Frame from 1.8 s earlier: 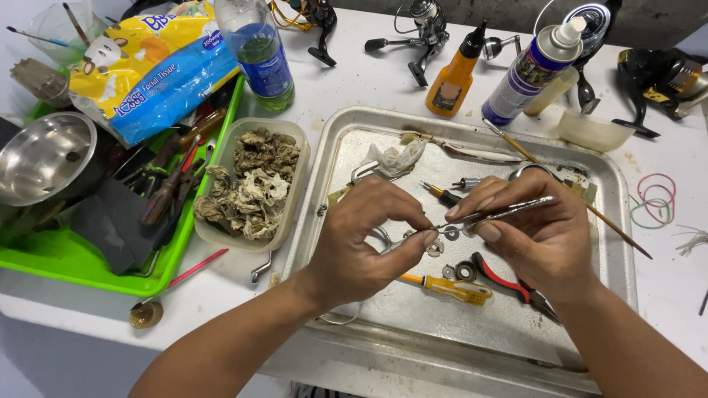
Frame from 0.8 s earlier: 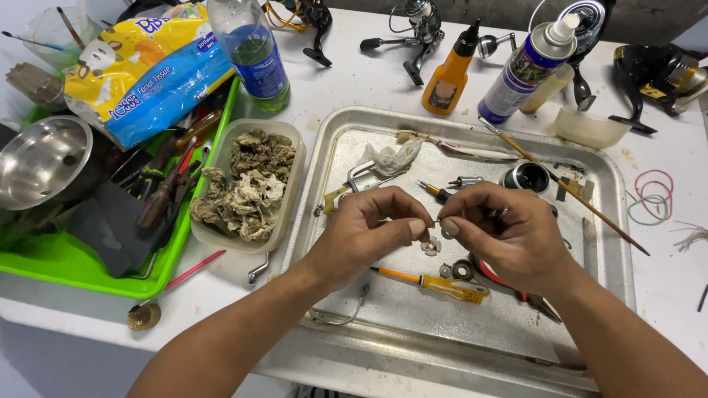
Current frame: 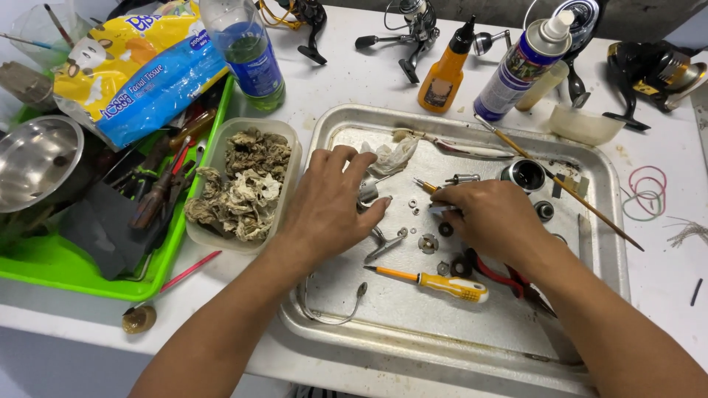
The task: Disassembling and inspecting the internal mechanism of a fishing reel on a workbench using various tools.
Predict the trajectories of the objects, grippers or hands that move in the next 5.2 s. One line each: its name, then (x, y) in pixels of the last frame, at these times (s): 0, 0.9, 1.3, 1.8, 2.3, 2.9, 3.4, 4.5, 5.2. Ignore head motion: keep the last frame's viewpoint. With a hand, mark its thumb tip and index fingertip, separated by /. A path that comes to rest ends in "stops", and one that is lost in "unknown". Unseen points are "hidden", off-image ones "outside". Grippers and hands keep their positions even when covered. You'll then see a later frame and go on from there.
metal tweezers: (445, 208) (431, 212) (424, 216) (403, 221) (393, 256) stops
silver fishing reel body: (374, 210) (386, 195) (383, 194) (356, 175) (370, 195) (382, 177) (383, 174) (397, 172) (381, 155)
left hand: (383, 199)/(372, 157) (388, 210)/(402, 139) (386, 214)/(394, 142) (378, 188)/(369, 120) (398, 211)/(395, 146) (394, 183)/(376, 122) (404, 192)/(372, 134) (398, 195)/(397, 144) (392, 173)/(376, 125)
right hand: (450, 214)/(439, 200) (433, 224)/(431, 205) (424, 227)/(420, 212) (403, 237)/(396, 214) (407, 243)/(417, 237) (426, 202)/(426, 194) (432, 199)/(431, 186) (452, 183)/(474, 199) (405, 246)/(411, 232)

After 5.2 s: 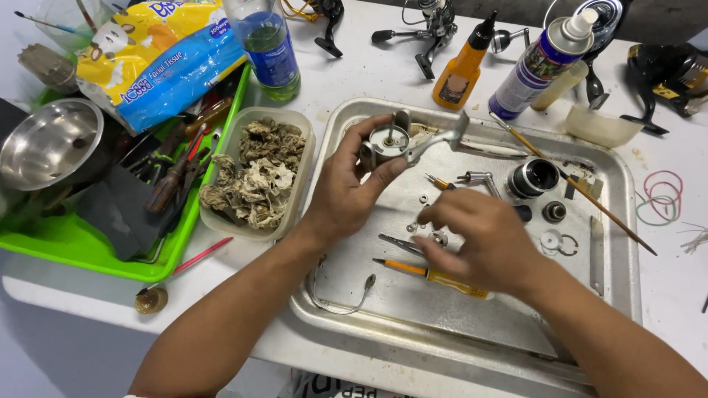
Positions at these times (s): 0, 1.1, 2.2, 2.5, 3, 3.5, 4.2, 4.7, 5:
silver fishing reel body: (398, 146) (384, 150) (381, 163) (386, 172) (385, 176) (389, 180) (389, 174) stops
curved bail wire with end fittings: (337, 312) (506, 291) (521, 272) (517, 267) (496, 191) (475, 197) (469, 209) (491, 205) (490, 192)
left hand: (406, 165)/(392, 117) (401, 164)/(381, 122) (389, 159)/(384, 131) (386, 166)/(385, 139) (383, 173)/(377, 151) (385, 179)/(374, 146) (437, 226)/(443, 196) (442, 228)/(456, 227) (430, 217)/(451, 224)
right hand: (416, 238)/(422, 226) (462, 253)/(442, 249) (471, 237)/(444, 236) (468, 232)/(439, 233) (491, 152)/(473, 147) (479, 164)/(465, 153) (466, 175)/(455, 164) (494, 197)/(486, 152) (500, 192)/(474, 168)

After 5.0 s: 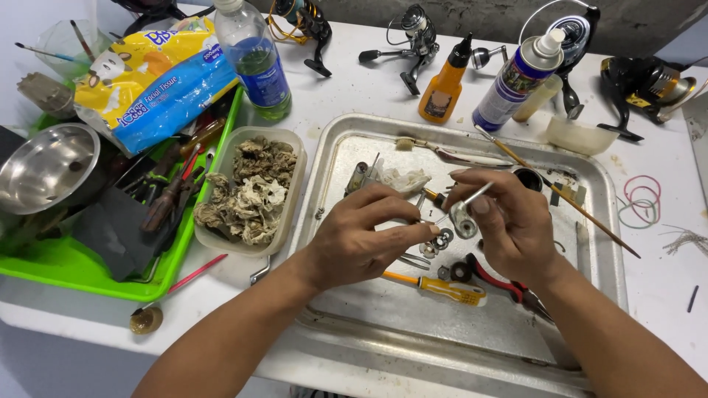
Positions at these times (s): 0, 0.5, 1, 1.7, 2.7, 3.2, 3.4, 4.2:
curved bail wire with end fittings: (469, 201) (477, 207) (445, 218) (455, 212) (452, 215) (446, 215) (445, 214) (442, 239)
left hand: (415, 227)/(435, 233) (426, 240)/(437, 230) (414, 224)/(415, 197) (401, 206)/(397, 182) (410, 205)/(408, 187) (410, 207)/(410, 192) (408, 206)/(411, 192) (425, 230)/(425, 212)
right hand: (480, 201)/(456, 179) (473, 194)/(453, 193) (450, 199)/(437, 195) (450, 203)/(433, 194) (440, 275)/(433, 194) (459, 261)/(443, 225) (463, 254)/(445, 228) (444, 211)/(429, 218)

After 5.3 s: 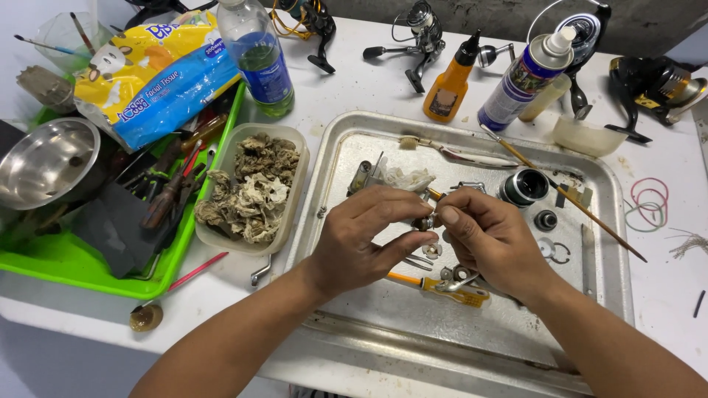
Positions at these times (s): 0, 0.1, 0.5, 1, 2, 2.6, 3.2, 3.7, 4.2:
curved bail wire with end fittings: (445, 241) (444, 241) (444, 242) (442, 243) (441, 212) (444, 209) (441, 199) (427, 212) (417, 235)
left hand: (433, 235)/(431, 209) (432, 232)/(432, 209) (431, 231)/(430, 218) (430, 236)/(428, 225) (407, 190)/(407, 202) (403, 190)/(406, 198) (399, 186)/(402, 184) (403, 195)/(400, 171) (420, 219)/(416, 206)
right hand: (448, 211)/(430, 219) (449, 211)/(430, 219) (444, 214)/(428, 223) (443, 218)/(431, 223) (449, 242)/(443, 219) (449, 237)/(440, 219) (455, 229)/(439, 211) (426, 229)/(412, 198) (424, 256)/(409, 232)

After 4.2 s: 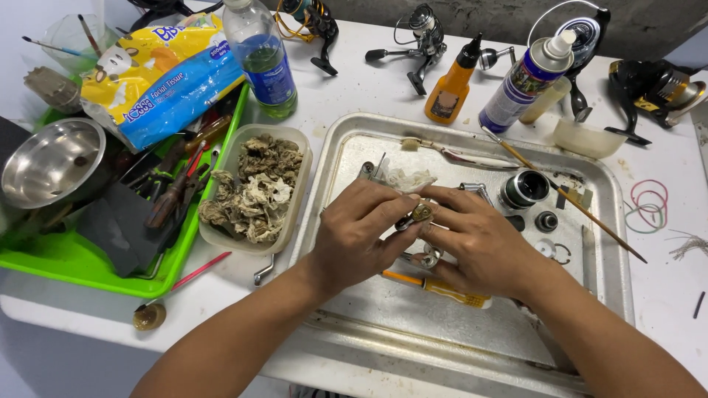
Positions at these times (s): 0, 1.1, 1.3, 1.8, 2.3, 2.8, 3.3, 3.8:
curved bail wire with end fittings: (421, 233) (446, 188) (449, 188) (462, 206) (475, 209) (483, 208) (483, 204) (489, 166)
left hand: (424, 217)/(421, 204) (395, 177)/(404, 166) (395, 178)/(406, 164) (406, 190)/(413, 183) (400, 192)/(413, 186) (413, 208)/(422, 220) (416, 211)/(419, 226) (384, 184)/(402, 200)
right hand: (428, 255)/(413, 232) (451, 214)/(444, 205) (450, 214)/(443, 200) (482, 200)/(471, 202) (490, 199)/(478, 197) (495, 170)/(475, 177) (488, 168)/(461, 171) (503, 154)/(485, 151)

